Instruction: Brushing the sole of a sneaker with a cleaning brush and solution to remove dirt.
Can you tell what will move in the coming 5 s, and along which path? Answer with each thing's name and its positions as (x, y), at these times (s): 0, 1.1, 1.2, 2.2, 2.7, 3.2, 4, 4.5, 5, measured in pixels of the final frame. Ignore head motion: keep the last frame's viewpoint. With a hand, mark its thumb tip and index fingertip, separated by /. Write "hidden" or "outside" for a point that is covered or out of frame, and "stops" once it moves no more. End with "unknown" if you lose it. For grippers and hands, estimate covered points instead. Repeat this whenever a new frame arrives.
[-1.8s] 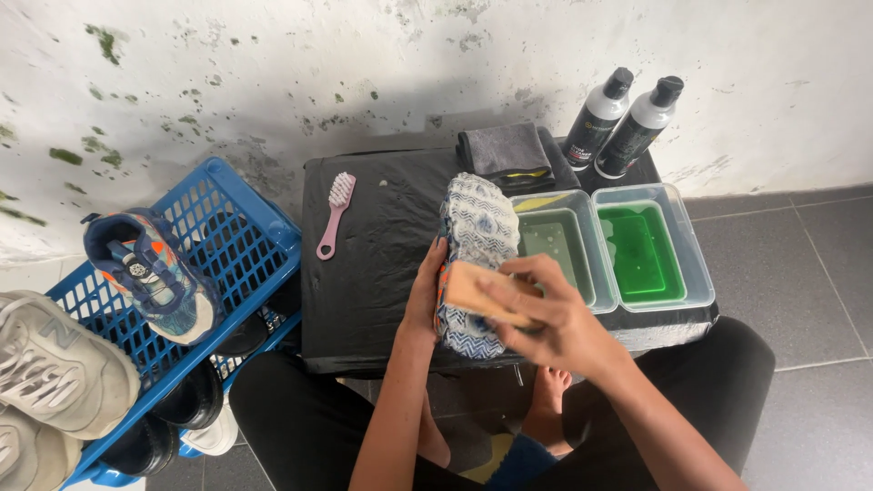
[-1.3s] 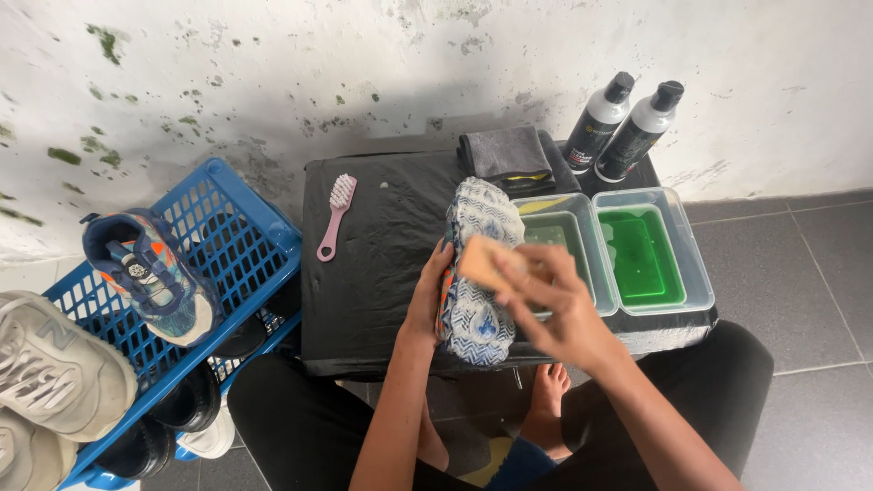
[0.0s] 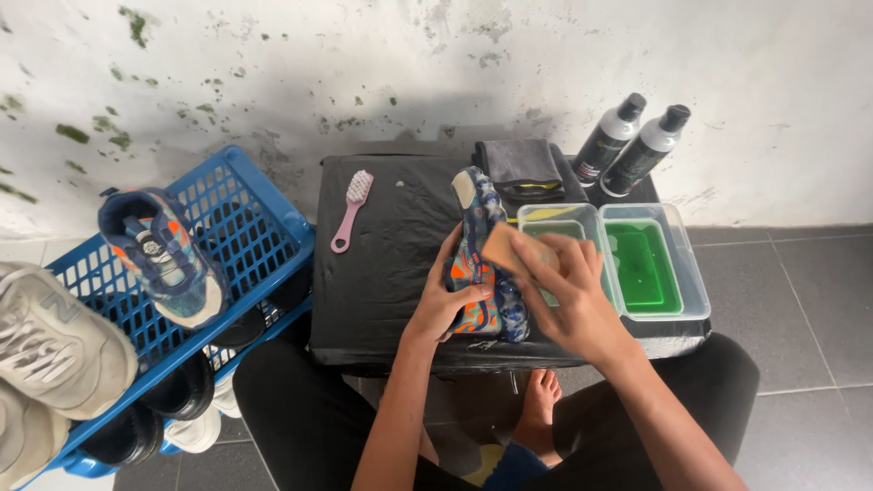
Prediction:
blue and orange patterned sneaker: (484, 262) (506, 273) (500, 271) (501, 269) (517, 282) (504, 274) (500, 276) (489, 271) (497, 278)
wooden block scrub brush: (518, 255) (535, 195) (524, 184) (543, 190) (527, 190) (543, 213) (540, 206) (537, 237) (538, 229)
left hand: (498, 290)/(472, 222) (510, 301)/(490, 235) (509, 299)/(489, 235) (473, 264)/(474, 233) (474, 251)/(482, 275) (507, 281)/(475, 240) (501, 283)/(473, 231) (493, 269)/(465, 228) (501, 278)/(471, 228)
right hand: (520, 286)/(511, 247) (528, 209)/(524, 168) (526, 211)/(521, 169) (533, 215)/(534, 172) (528, 215)/(526, 171) (550, 251)/(545, 198) (546, 245)/(541, 197) (540, 258)/(538, 208) (540, 244)/(537, 195)

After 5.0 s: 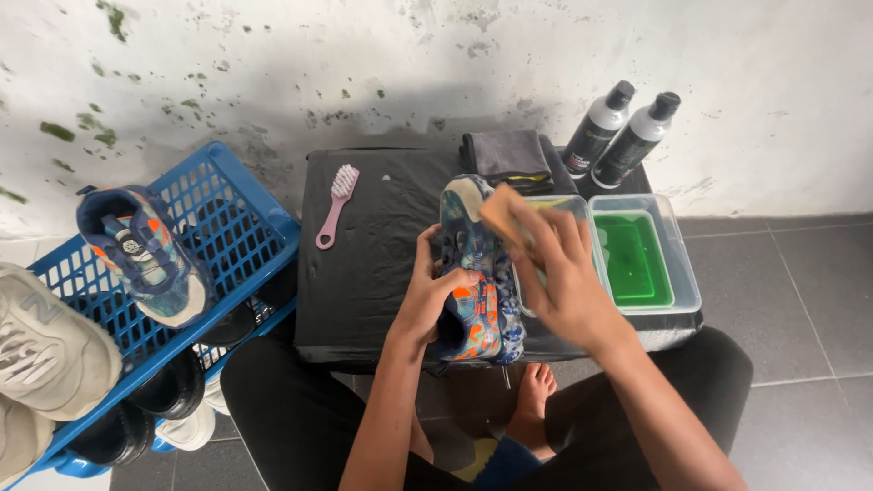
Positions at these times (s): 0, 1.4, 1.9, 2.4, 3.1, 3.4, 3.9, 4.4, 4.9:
blue and orange patterned sneaker: (477, 273) (473, 263) (456, 252) (461, 250) (430, 248) (424, 250) (418, 254) (427, 253) (432, 261)
wooden block scrub brush: (511, 222) (520, 272) (527, 296) (541, 272) (534, 267) (520, 264) (546, 263) (540, 274) (559, 264)
left hand: (480, 273)/(450, 224) (478, 265)/(453, 221) (466, 260)/(427, 211) (472, 259)/(423, 213) (440, 251)/(378, 231) (437, 249)/(373, 237) (421, 251)/(370, 244) (419, 254)/(386, 253) (427, 261)/(387, 254)
right hand: (515, 238)/(509, 188) (527, 292)/(524, 241) (529, 316)/(530, 267) (534, 295)/(540, 245) (536, 296)/(545, 250) (524, 294)/(536, 247) (537, 296)/(555, 253) (529, 303)/(558, 259) (550, 300)/(575, 254)

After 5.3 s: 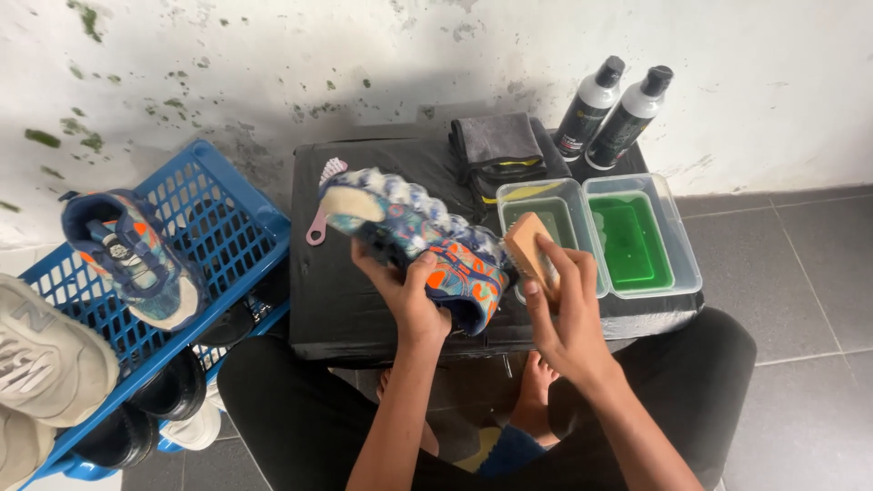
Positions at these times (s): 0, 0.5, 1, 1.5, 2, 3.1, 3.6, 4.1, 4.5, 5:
blue and orange patterned sneaker: (420, 243) (436, 237) (441, 245) (436, 246) (472, 262) (460, 280) (461, 284) (474, 281) (476, 281) (467, 272)
wooden block scrub brush: (532, 252) (520, 247) (517, 254) (520, 271) (515, 228) (500, 232) (511, 216) (534, 187) (541, 193) (526, 209)
left hand: (446, 247)/(368, 220) (450, 248)/(383, 209) (454, 253)/(391, 214) (446, 256)/(406, 226) (435, 243)/(451, 250) (433, 264)/(459, 235) (438, 269)/(463, 235) (444, 270)/(467, 234) (442, 267)/(466, 230) (435, 259)/(454, 225)
right hand: (525, 285)/(535, 234) (517, 272)/(513, 225) (515, 287)/(512, 242) (523, 291)/(514, 251) (525, 248)/(514, 203) (504, 263)/(499, 215) (517, 231)/(515, 187) (536, 219)/(533, 176) (539, 220)/(539, 178) (518, 254)/(517, 204)

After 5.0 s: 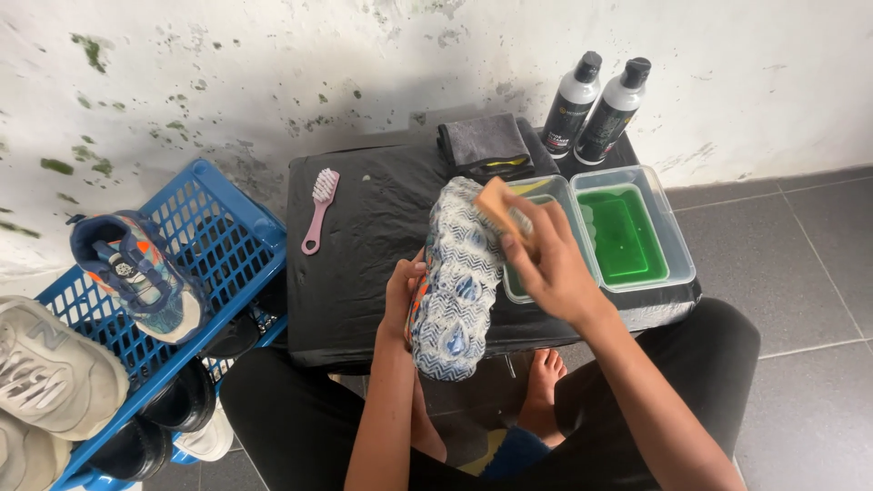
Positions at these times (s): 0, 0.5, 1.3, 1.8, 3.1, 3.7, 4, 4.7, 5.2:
blue and orange patterned sneaker: (458, 278) (445, 260) (419, 247) (443, 272) (450, 279) (455, 291) (465, 286) (465, 276) (466, 275)
wooden block scrub brush: (505, 214) (481, 262) (488, 269) (506, 254) (523, 230) (532, 217) (541, 207) (488, 281) (470, 308)
left hand: (426, 266)/(445, 233) (411, 249)/(434, 224) (381, 227)/(422, 212) (432, 256)/(490, 230) (425, 301)/(497, 282) (419, 291)/(502, 295) (429, 259)/(474, 293) (427, 255)/(455, 253) (450, 296)/(457, 244)
right hand: (499, 258)/(496, 210) (484, 305)/(470, 258) (491, 315)/(479, 263) (501, 292)/(497, 245) (530, 256)/(538, 205) (541, 245)/(538, 200) (546, 236)/(544, 194) (486, 324)/(469, 277) (473, 337)/(452, 288)

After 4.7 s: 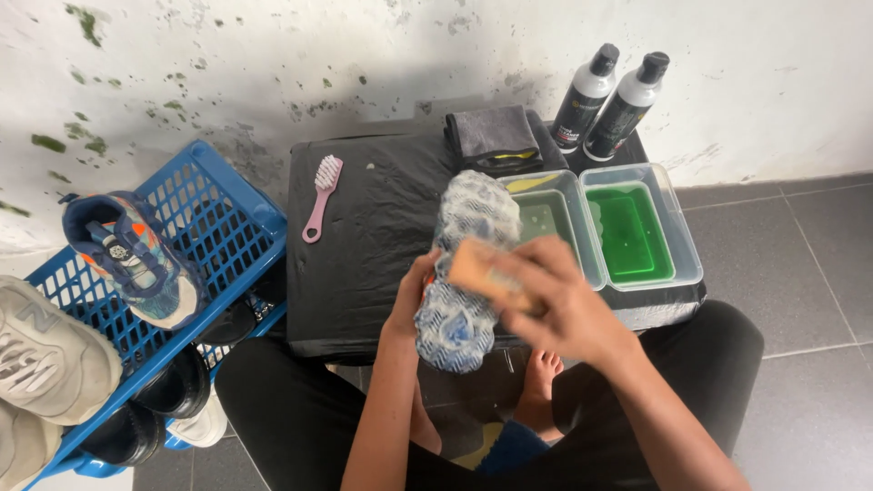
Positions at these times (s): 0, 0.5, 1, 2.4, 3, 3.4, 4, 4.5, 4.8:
blue and orange patterned sneaker: (465, 270) (467, 269) (469, 275) (475, 292) (477, 295) (477, 293) (470, 283) stops
wooden block scrub brush: (491, 276) (472, 303) (474, 296) (515, 200) (513, 222) (524, 216) (507, 248) (526, 203) (513, 240)
left hand: (426, 248)/(455, 246) (451, 290)/(458, 237) (439, 261)/(450, 238) (453, 279)/(459, 240) (456, 272)/(464, 236) (457, 272)/(467, 235) (449, 266)/(463, 232) (460, 267)/(471, 231) (451, 270)/(463, 235)
right hand: (488, 319)/(473, 271) (474, 333)/(455, 282) (480, 314)/(470, 270) (515, 231)/(518, 185) (502, 260)/(504, 212) (517, 252)/(515, 210) (515, 260)/(508, 215) (540, 236)/(533, 188) (523, 261)/(509, 216)

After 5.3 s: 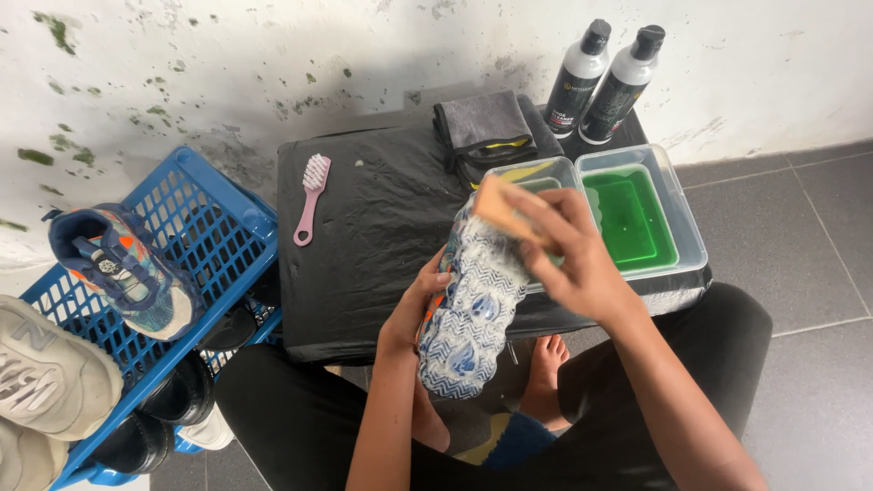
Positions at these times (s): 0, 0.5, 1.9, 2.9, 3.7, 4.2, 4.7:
blue and orange patterned sneaker: (472, 295) (477, 288) (476, 288) (464, 268) (403, 234) (430, 260) (444, 268)
wooden block scrub brush: (511, 214) (526, 188) (519, 204) (486, 268) (482, 296) (471, 315) (484, 273)
left hand: (451, 274)/(464, 232) (450, 271)/(463, 233) (447, 265)/(460, 229) (427, 268)/(440, 231) (411, 254)/(388, 218) (423, 280)/(420, 232) (422, 286)/(432, 237)
right hand: (529, 240)/(517, 192) (535, 233)/(528, 181) (518, 255)/(505, 201) (504, 298)/(475, 250) (498, 319)/(464, 288) (486, 322)/(456, 302) (497, 280)/(475, 259)

